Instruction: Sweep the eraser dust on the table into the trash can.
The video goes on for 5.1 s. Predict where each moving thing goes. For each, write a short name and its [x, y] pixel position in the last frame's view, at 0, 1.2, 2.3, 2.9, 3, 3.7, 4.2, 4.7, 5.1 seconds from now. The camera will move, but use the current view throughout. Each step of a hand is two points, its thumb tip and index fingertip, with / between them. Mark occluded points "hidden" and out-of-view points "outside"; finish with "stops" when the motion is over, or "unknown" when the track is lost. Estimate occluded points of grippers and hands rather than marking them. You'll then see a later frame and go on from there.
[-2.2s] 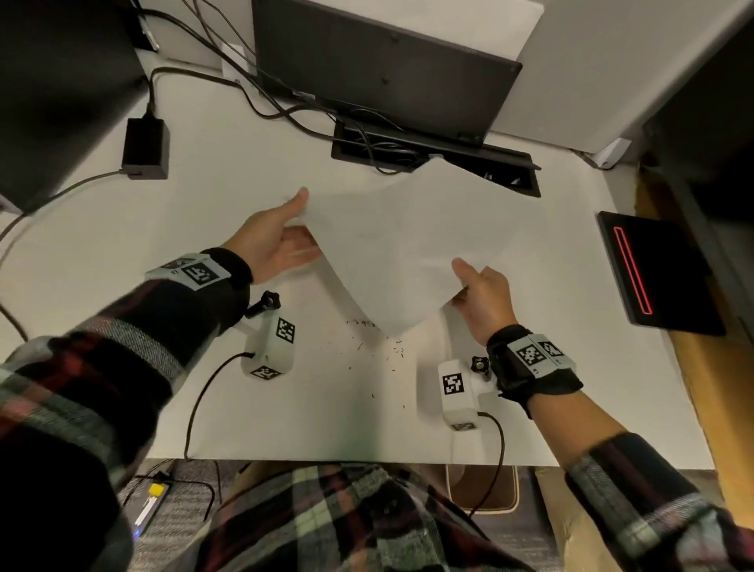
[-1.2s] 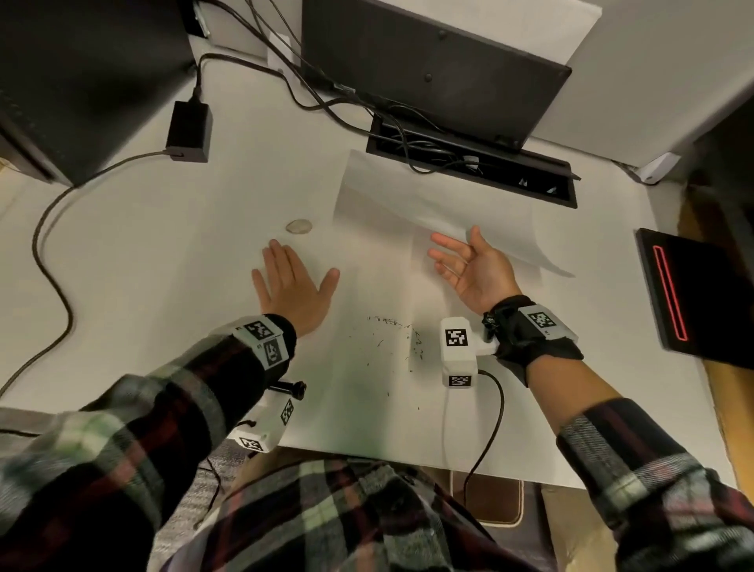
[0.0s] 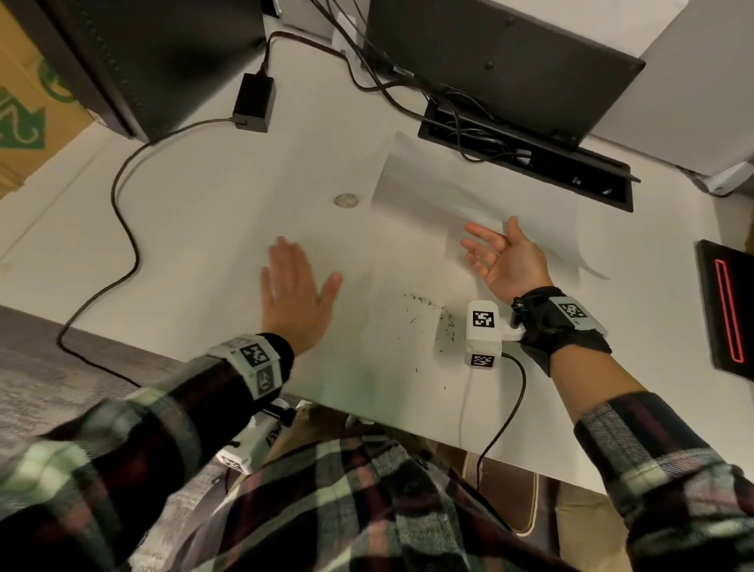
white sheet of paper: [485, 205] [484, 210] [496, 215] [499, 213] [499, 211] [495, 208] [493, 202] [489, 196] [493, 187]
dark eraser dust: [429, 315] [429, 315] [429, 315] [445, 328] [450, 326] [435, 322] stops
left hand: [336, 275]/[294, 245] [312, 289]/[257, 266] [439, 322]/[416, 280] [444, 309]/[418, 275] [459, 333]/[442, 301] [439, 290]/[420, 264] [415, 272]/[391, 240] [404, 274]/[377, 238] [372, 241]/[348, 219]
right hand: [514, 217]/[495, 219] [499, 224]/[472, 231] [509, 237]/[485, 240] [515, 232]/[490, 237] [517, 230]/[489, 237] [515, 229]/[482, 237] [498, 232]/[489, 237] [499, 214]/[469, 232] [492, 206]/[464, 218]

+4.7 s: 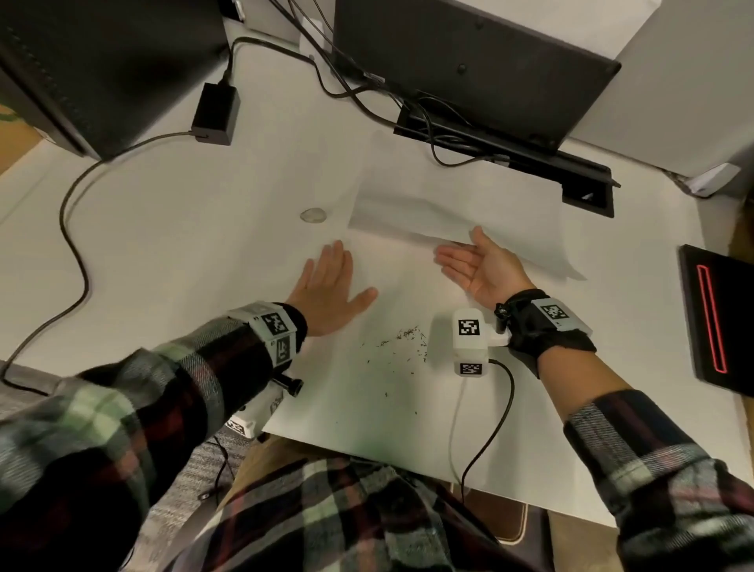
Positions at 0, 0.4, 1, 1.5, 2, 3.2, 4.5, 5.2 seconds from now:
white sheet of paper: [462, 208] [463, 200] [461, 213] [461, 213] [461, 213] [462, 208] [504, 177] [477, 180]
left hand: [373, 293]/[347, 254] [338, 259]/[316, 235] [395, 305]/[393, 282] [405, 310]/[402, 289] [380, 265]/[391, 250] [386, 269]/[398, 254] [386, 184]/[406, 173] [345, 179]/[384, 169]
right hand: [471, 227]/[443, 245] [462, 220]/[436, 232] [418, 268]/[410, 259] [472, 281]/[455, 273] [453, 292]/[441, 280] [433, 274]/[429, 259] [460, 271]/[471, 253] [375, 237]/[379, 217]

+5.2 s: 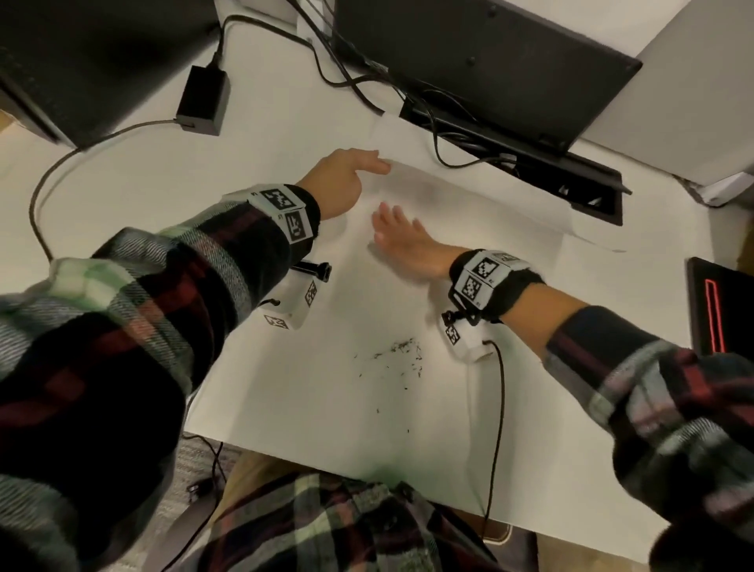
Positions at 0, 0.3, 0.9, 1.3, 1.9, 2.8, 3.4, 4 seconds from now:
white sheet of paper: [483, 183] [480, 198] [458, 216] stops
dark eraser dust: [403, 351] [393, 363] [392, 371] [406, 358] [379, 390] [395, 378] stops
left hand: [342, 179]/[384, 169] [345, 191]/[382, 183] [361, 278]/[360, 236] [410, 372]/[385, 316] [353, 465]/[333, 334] [332, 441]/[334, 311] [396, 372]/[377, 298] [366, 399]/[357, 330]
right hand: [372, 240]/[377, 218] [367, 337]/[345, 327] [408, 361]/[368, 336] [509, 334]/[487, 316] [387, 380]/[382, 341] [392, 446]/[453, 348] [378, 432]/[439, 348] [502, 390]/[509, 364]

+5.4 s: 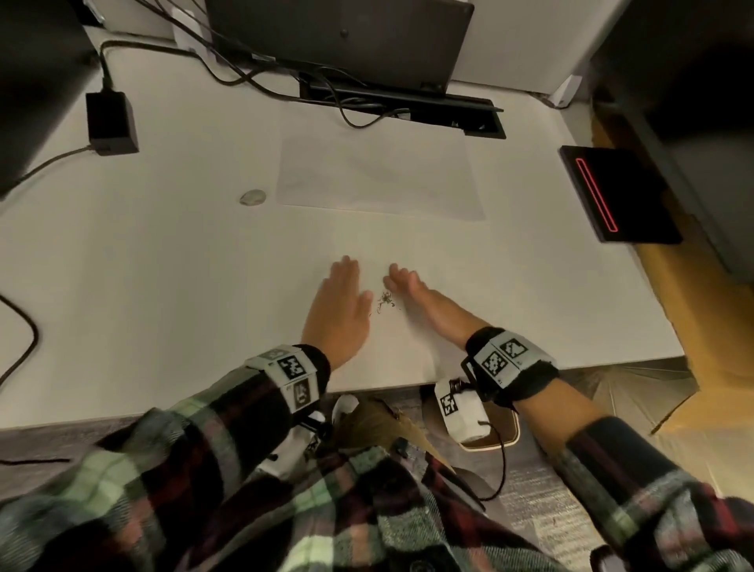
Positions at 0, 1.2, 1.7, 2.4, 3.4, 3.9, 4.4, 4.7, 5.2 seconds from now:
dark eraser dust: [386, 298] [389, 302] [389, 302] [389, 302] [389, 302] [389, 302] [389, 302] [381, 312] [387, 316]
left hand: [369, 289]/[353, 256] [375, 290]/[350, 253] [358, 287]/[308, 263] [308, 270]/[259, 251] [221, 302]/[175, 292] [373, 302]/[324, 275] [358, 306]/[327, 271] [345, 336]/[314, 289] [325, 327]/[289, 284]
right hand: [410, 270]/[389, 270] [462, 300]/[477, 288] [441, 266]/[435, 256] [402, 250]/[388, 245] [326, 255]/[293, 249] [422, 227]/[383, 249] [454, 278]/[454, 268] [386, 296]/[386, 278] [428, 259]/[421, 252]

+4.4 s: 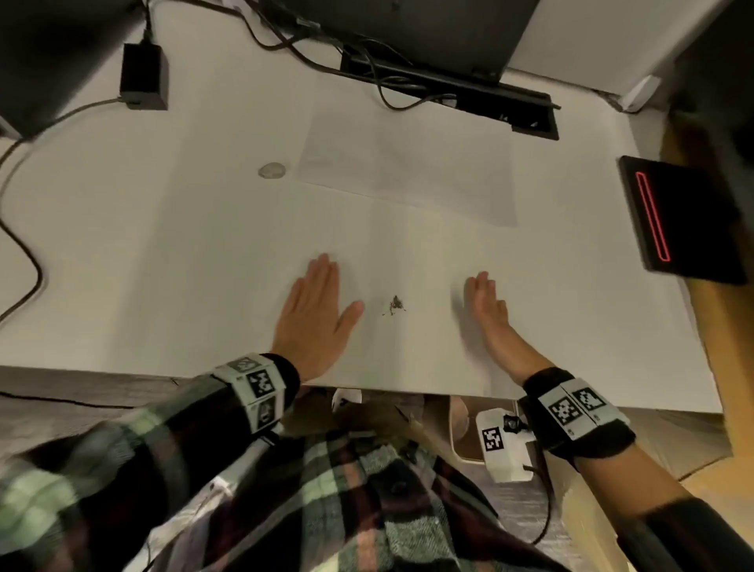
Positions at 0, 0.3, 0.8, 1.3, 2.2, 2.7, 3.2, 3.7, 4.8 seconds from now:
beige plastic trash can: [477, 433] [477, 433] [477, 433] [477, 433] [477, 433] [477, 433] [477, 433] [477, 433] [495, 423]
left hand: [359, 300]/[334, 258] [338, 331]/[318, 275] [321, 316]/[293, 266] [382, 329]/[363, 275] [373, 306]/[360, 267] [367, 329]/[342, 278] [400, 386]/[371, 336] [486, 440]/[504, 416] [476, 408]/[472, 402]
right hand: [468, 286]/[473, 274] [391, 294]/[397, 274] [442, 262]/[438, 252] [486, 286]/[444, 277] [435, 324]/[440, 292] [423, 365]/[435, 317] [451, 411]/[473, 368] [517, 428]/[515, 403] [520, 462]/[517, 462]

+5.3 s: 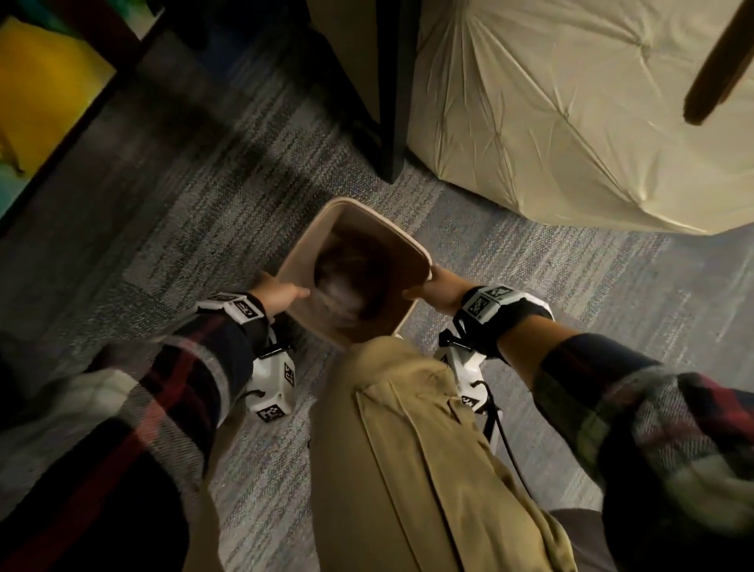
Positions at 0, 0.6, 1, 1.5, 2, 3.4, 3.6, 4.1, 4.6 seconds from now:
beige plastic trash can: [355, 271] [349, 251] [317, 223] [118, 443] outside outside outside outside outside
left hand: [307, 289]/[270, 279] [289, 266]/[272, 259] [207, 268]/[209, 263] outside outside unknown
right hand: [401, 299]/[409, 279] [408, 267]/[412, 260] [427, 177]/[435, 161] [274, 292]/[235, 192] outside unknown

